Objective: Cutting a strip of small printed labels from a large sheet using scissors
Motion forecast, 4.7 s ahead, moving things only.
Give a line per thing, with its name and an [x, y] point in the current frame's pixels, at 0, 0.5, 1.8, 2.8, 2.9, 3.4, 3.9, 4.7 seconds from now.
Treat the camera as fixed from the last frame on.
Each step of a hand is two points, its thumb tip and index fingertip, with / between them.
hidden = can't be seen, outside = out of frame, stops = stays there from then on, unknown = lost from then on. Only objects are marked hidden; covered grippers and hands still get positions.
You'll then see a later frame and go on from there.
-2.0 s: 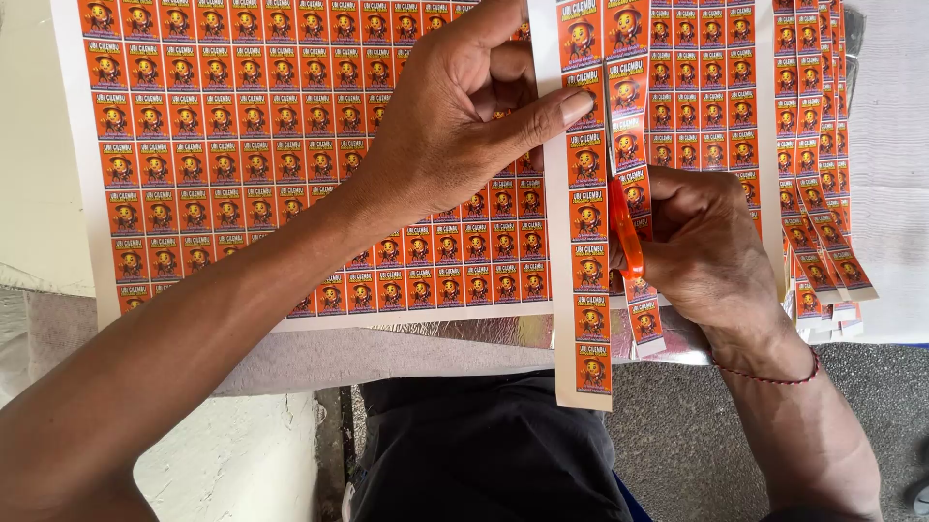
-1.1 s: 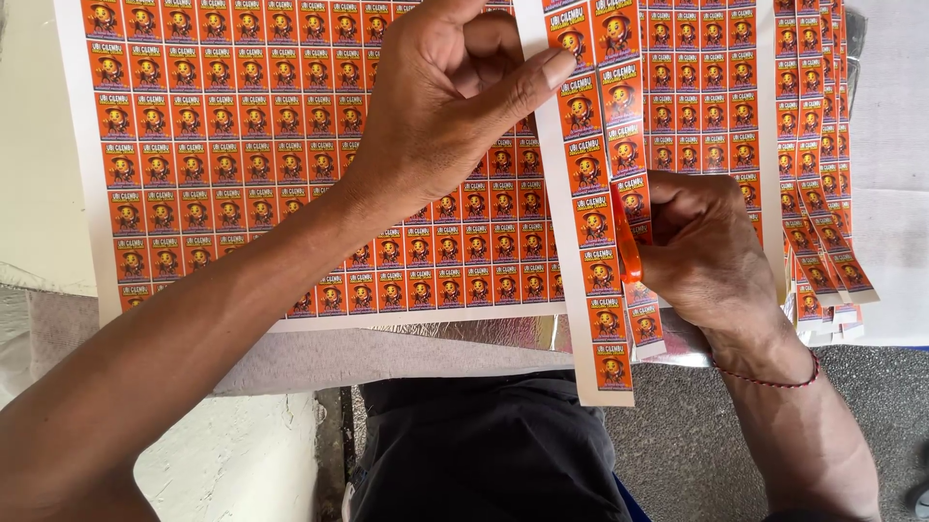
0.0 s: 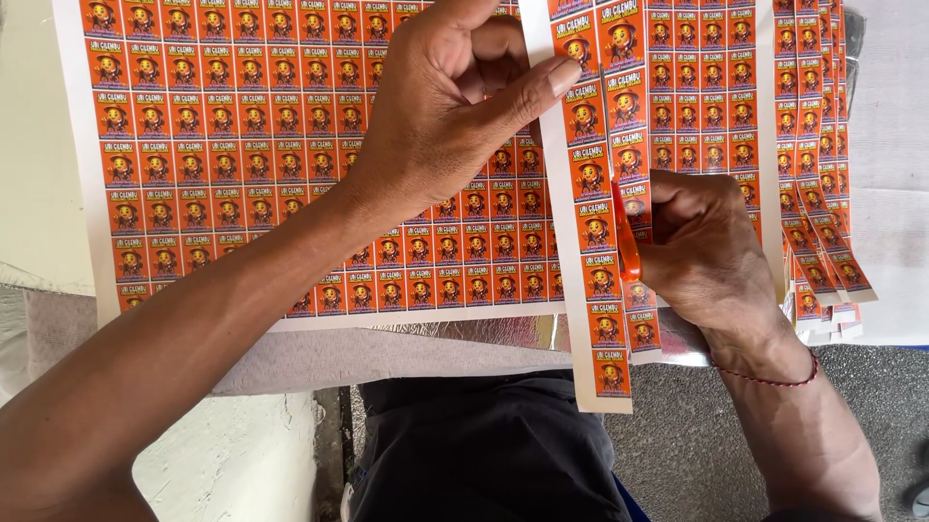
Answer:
left hand: [578, 73]/[563, 34] [586, 79]/[564, 50] [588, 89]/[566, 64] [591, 100]/[583, 61] [592, 101]/[579, 61] [595, 108]/[601, 39] [593, 107]/[602, 50] [581, 72]/[562, 52]
right hand: [568, 235]/[570, 217] [567, 240]/[577, 225] [566, 242]/[570, 215] [569, 234]/[575, 216] [568, 233]/[570, 211] [571, 243]/[577, 222] [569, 244]/[575, 217] [568, 235]/[565, 198]

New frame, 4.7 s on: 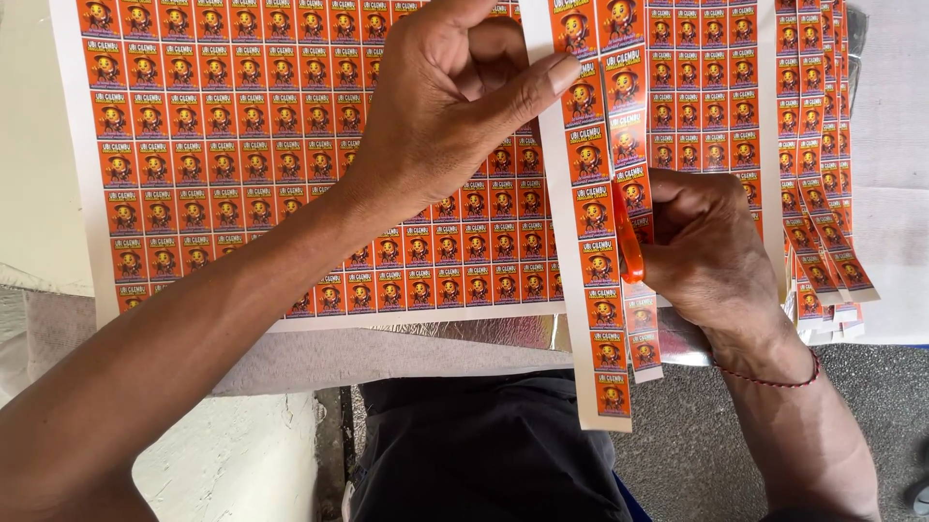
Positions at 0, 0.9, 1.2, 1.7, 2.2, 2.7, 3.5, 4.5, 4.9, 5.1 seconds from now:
left hand: [580, 72]/[562, 52] [584, 80]/[575, 48] [583, 81]/[572, 51] [588, 88]/[561, 73] [589, 92]/[559, 74] [593, 98]/[582, 65] [593, 105]/[599, 39] [583, 83]/[578, 43] [582, 74]/[565, 50] [584, 82]/[560, 59]
right hand: [567, 236]/[565, 199] [564, 243]/[563, 201] [571, 241]/[579, 228] [570, 238]/[588, 233] [570, 237]/[581, 225] [568, 239]/[574, 215] [574, 242]/[581, 221] [566, 236]/[575, 224] [564, 243]/[565, 205] [567, 243]/[568, 209]

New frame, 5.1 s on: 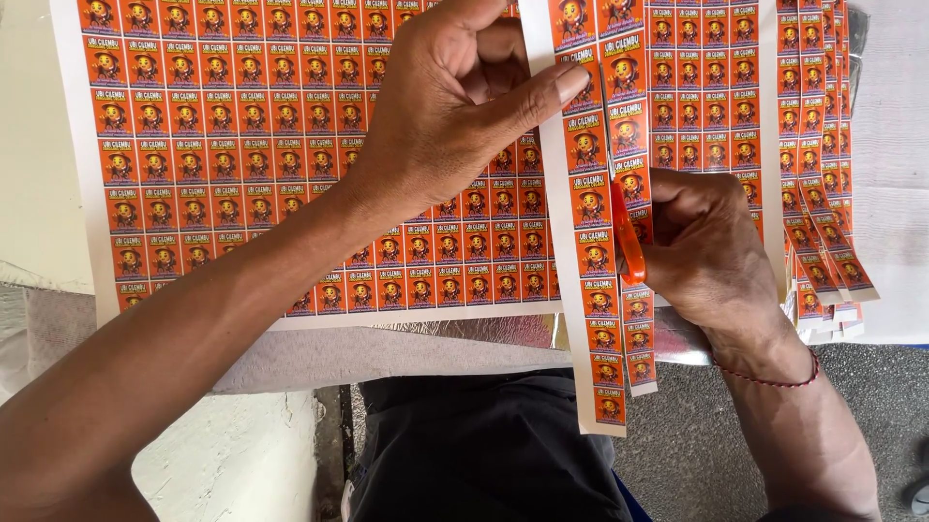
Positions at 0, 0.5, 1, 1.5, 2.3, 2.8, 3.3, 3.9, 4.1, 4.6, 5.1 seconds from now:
left hand: [587, 80]/[562, 57] [589, 85]/[551, 66] [591, 86]/[557, 64] [588, 93]/[579, 53] [594, 108]/[599, 50] [595, 109]/[596, 56] [597, 119]/[607, 49] [597, 120]/[605, 58] [600, 129]/[607, 56] [599, 134]/[614, 40] [598, 111]/[602, 48]
right hand: [568, 242]/[569, 208] [563, 239]/[565, 204] [569, 238]/[570, 213] [568, 235]/[570, 207] [573, 230]/[589, 233] [568, 236]/[579, 221] [576, 229]/[584, 225] [579, 227]/[591, 230] [576, 236]/[581, 217] [571, 239]/[588, 224] [573, 229]/[582, 217]

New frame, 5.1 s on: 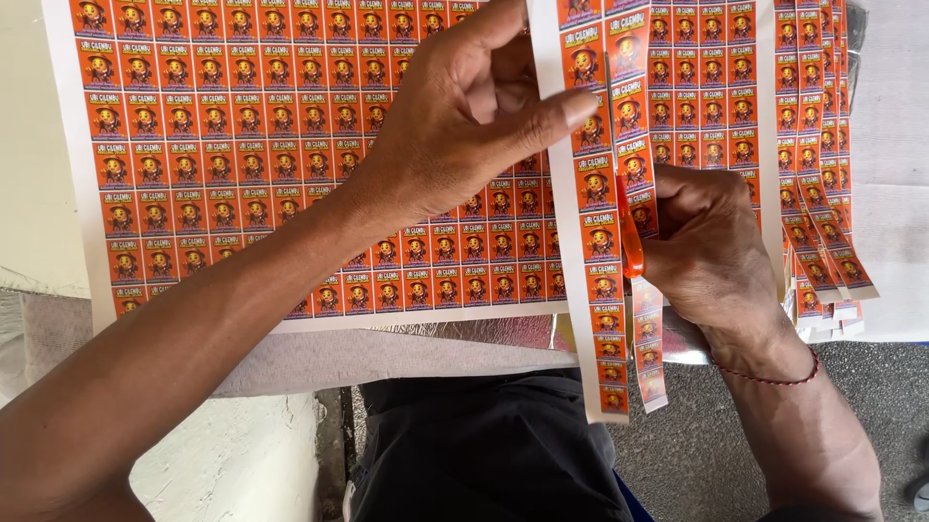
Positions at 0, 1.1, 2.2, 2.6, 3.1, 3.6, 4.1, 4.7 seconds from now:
left hand: [594, 111]/[598, 48] [588, 95]/[592, 48] [590, 106]/[596, 54] [594, 119]/[603, 59] [594, 121]/[604, 53] [598, 129]/[609, 63] [596, 128]/[612, 55] [601, 137]/[618, 52]
right hand: [570, 229]/[580, 217] [562, 236]/[562, 202] [568, 226]/[571, 213] [571, 233]/[578, 227] [567, 241]/[577, 222] [568, 241]/[582, 226] [573, 243]/[587, 228] [572, 237]/[578, 217]

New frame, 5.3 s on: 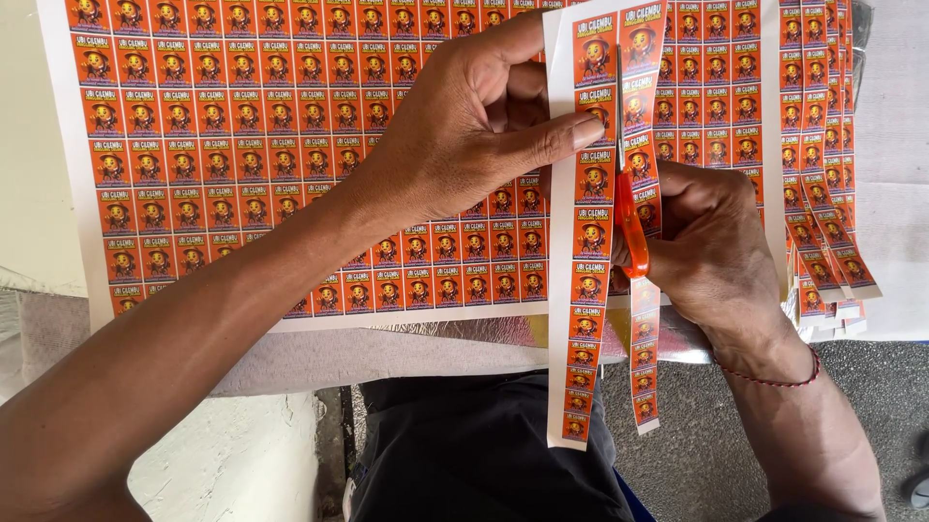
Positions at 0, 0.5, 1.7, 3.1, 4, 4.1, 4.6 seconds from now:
orange label strip with white margin: [584, 226] [583, 232] [579, 240] [579, 243] [577, 249] stops
left hand: [606, 137]/[626, 43] [608, 143]/[628, 47] [606, 157]/[631, 75] [606, 165]/[630, 82] [607, 173]/[637, 101] stops

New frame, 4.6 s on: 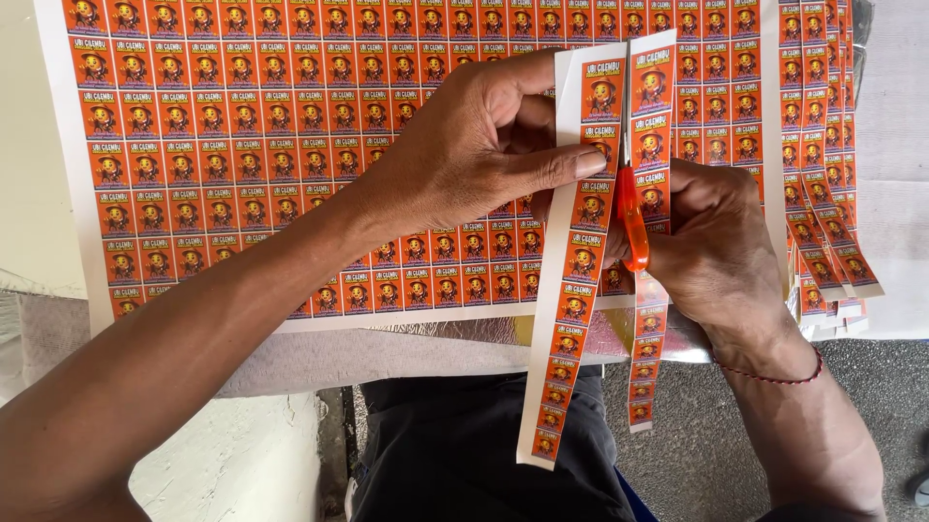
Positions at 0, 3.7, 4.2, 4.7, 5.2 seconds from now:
orange-handled scissors: [627, 180] [758, 142] [804, 146] [884, 152] [683, 164]
orange label strip with white margin: [578, 251] [613, 76] [684, 104] [556, 66] [628, 56]
narrow orange label strip: [656, 228] [838, 170] stops
left hand: [605, 172]/[631, 105] [537, 43]/[530, 49] [571, 174]/[573, 125] [564, 84]/[573, 27] [575, 95]/[599, 48]
right hand: [577, 245]/[586, 208] [722, 195]/[763, 98] unknown

